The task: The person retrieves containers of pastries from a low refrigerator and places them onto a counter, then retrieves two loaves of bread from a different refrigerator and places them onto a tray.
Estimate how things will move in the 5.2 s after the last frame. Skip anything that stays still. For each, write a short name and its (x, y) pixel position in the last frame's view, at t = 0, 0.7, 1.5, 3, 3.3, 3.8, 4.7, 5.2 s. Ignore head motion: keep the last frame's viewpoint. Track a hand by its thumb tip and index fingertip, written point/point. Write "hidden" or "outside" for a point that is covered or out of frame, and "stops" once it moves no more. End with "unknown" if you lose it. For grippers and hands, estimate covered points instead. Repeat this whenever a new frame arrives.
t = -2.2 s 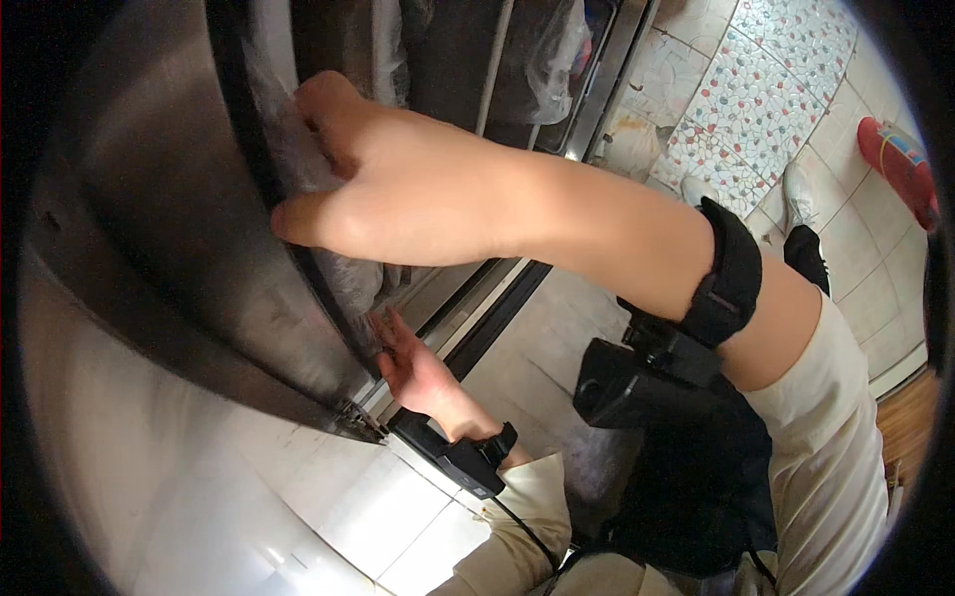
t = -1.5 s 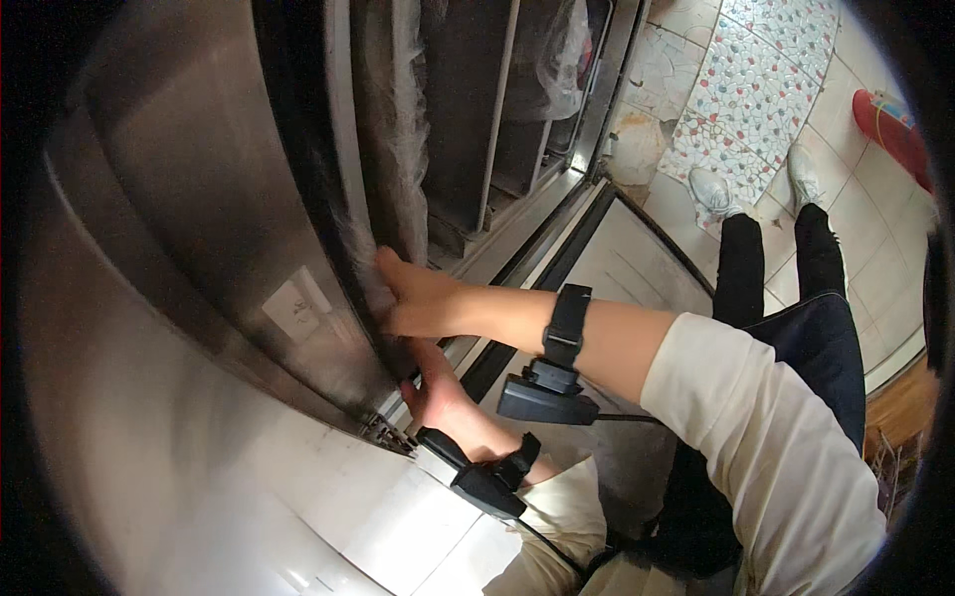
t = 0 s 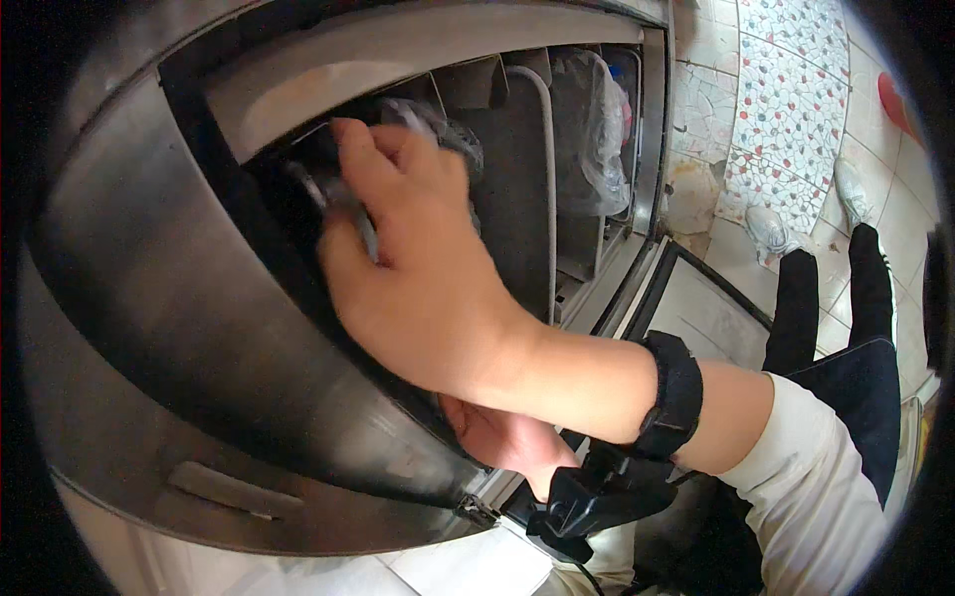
plastic-covered metal tray: (351, 238) (370, 272) (480, 370) (480, 370) (480, 370) hidden hidden hidden
stainless steel refrigerator door: (679, 432) (679, 432) (679, 432) (679, 432) (721, 382) (648, 245) hidden hidden
left hand: (455, 378)/(468, 327) (446, 365)/(443, 311) (611, 506)/(602, 477) (744, 566)/(744, 539) (791, 507)/(813, 445) (710, 242)/(690, 123) unknown
right hand: (362, 217)/(360, 124) (354, 205)/(360, 116) (868, 252)/(854, 242) unknown

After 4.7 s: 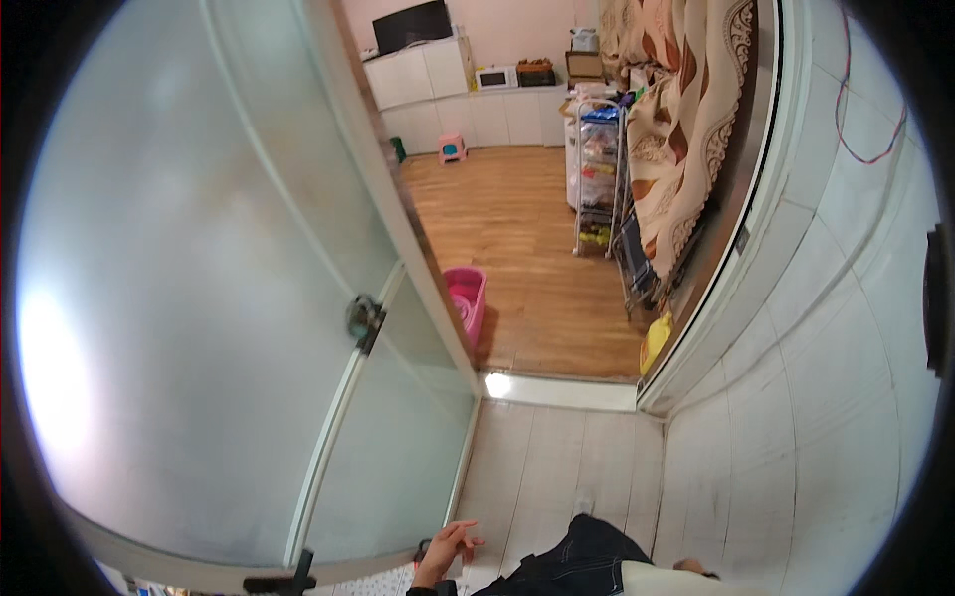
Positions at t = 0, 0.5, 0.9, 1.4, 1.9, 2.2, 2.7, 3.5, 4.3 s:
left hand: (462, 525)/(473, 521) (480, 434)/(485, 426) (487, 298)/(490, 294) (492, 270)/(493, 275) (464, 255)/(467, 257) (449, 213)/(451, 214) (456, 183)/(458, 187) (457, 143)/(458, 146) (480, 126)/(481, 130)
right hand: (670, 567)/(675, 568) (670, 399)/(668, 405) (658, 411)/(660, 414) (621, 328)/(625, 334) (568, 199)/(568, 204) (561, 221)/(563, 225) (549, 203)/(552, 207) (537, 160)/(536, 163) (540, 103)/(542, 104)

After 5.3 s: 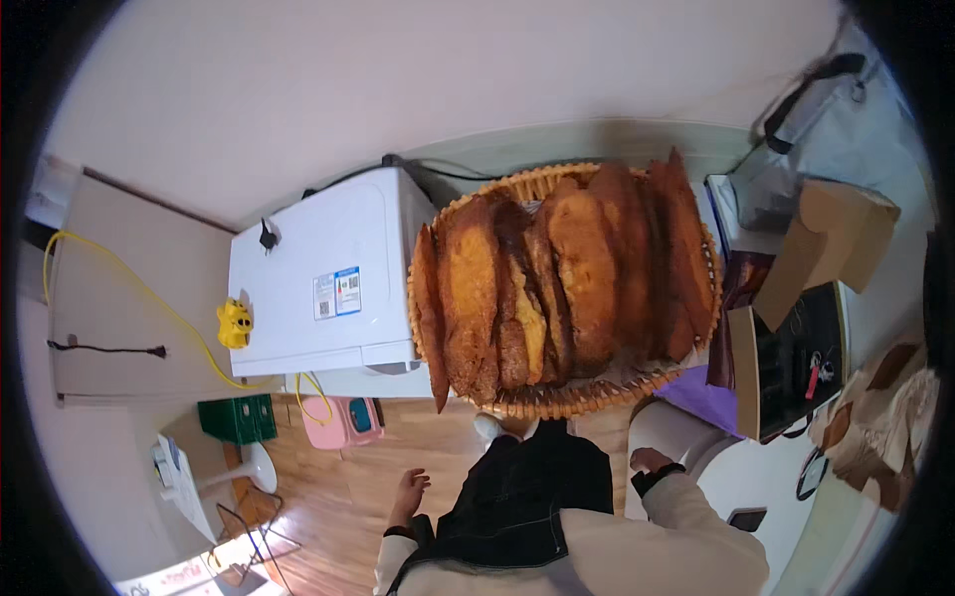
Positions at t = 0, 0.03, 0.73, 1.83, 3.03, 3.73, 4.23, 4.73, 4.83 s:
left hand: (421, 475)/(422, 467) (423, 478)/(424, 470) (474, 553)/(458, 546) (598, 531)/(598, 525) outside outside outside outside outside
right hand: (633, 457)/(634, 457) (636, 461)/(636, 459) (589, 416)/(589, 410) (374, 566)/(376, 565) outside outside outside outside outside

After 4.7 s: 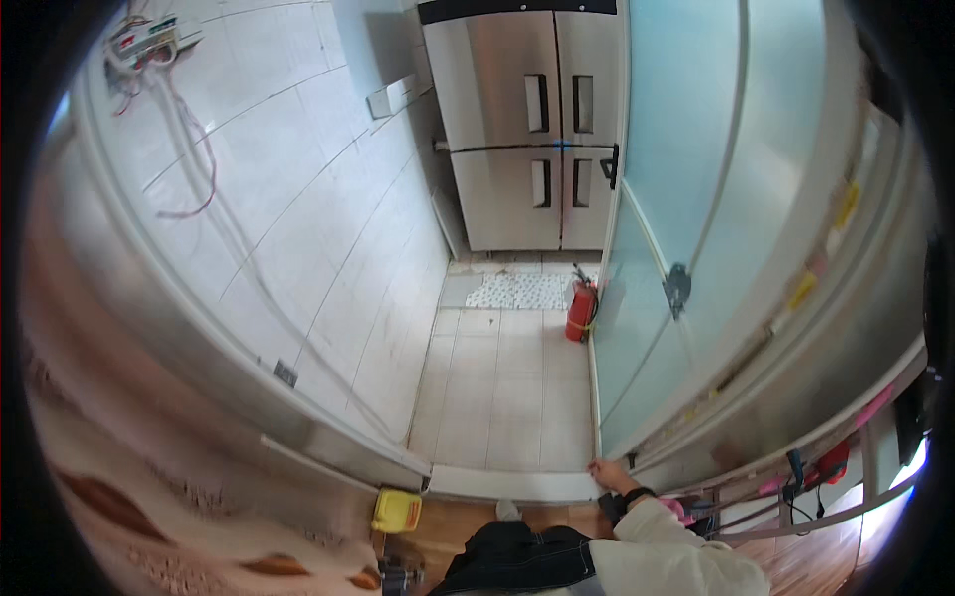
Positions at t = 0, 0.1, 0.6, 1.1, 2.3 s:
left hand: (439, 572)/(443, 572) (426, 535)/(430, 535) (418, 348)/(421, 350) (451, 227)/(453, 229) (631, 152)/(637, 159)
right hand: (592, 464)/(592, 461) (597, 469)/(594, 468) (590, 434)/(593, 439) (570, 252)/(571, 257) (650, 250)/(648, 255)

